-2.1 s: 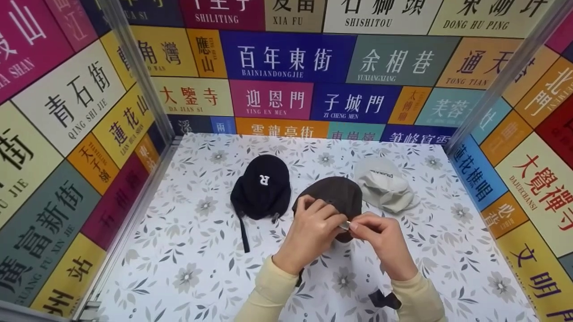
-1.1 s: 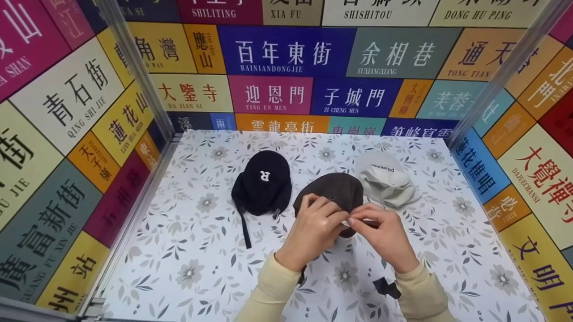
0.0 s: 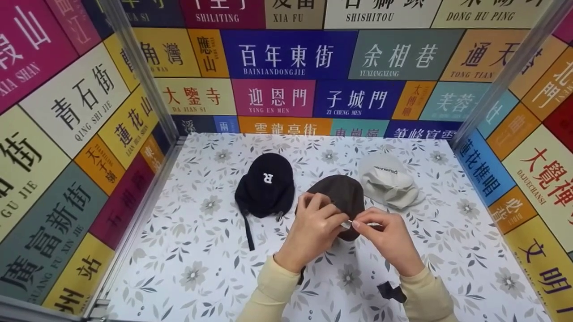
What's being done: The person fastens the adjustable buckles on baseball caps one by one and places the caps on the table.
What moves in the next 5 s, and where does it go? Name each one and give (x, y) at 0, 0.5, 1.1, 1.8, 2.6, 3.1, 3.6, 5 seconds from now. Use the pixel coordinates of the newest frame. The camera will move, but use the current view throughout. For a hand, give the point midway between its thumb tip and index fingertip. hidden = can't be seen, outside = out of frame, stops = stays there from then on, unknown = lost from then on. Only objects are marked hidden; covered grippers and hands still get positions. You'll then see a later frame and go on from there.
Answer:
brown baseball cap: (334, 203) (334, 205) (334, 207) (334, 209) (334, 210) (331, 213) (329, 241) (336, 240)

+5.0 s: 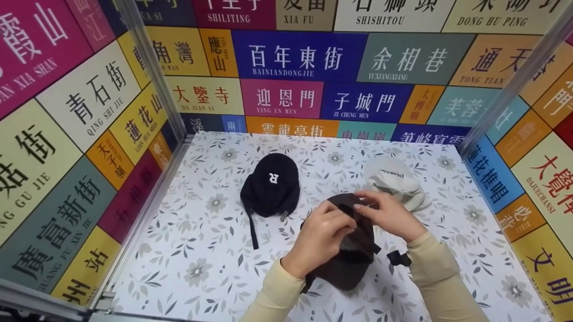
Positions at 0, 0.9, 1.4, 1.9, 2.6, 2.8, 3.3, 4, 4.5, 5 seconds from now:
brown baseball cap: (340, 241) (351, 170) (328, 177) (330, 181) stops
black baseball cap with white R: (270, 184) (270, 184) (270, 184) (270, 184) (270, 184) (270, 184) (270, 185) (271, 186) (278, 185) (298, 195)
right hand: (358, 196) (369, 149) (347, 168) (341, 200) (361, 200) (364, 206) (362, 215) (369, 215) (367, 215) (358, 216)

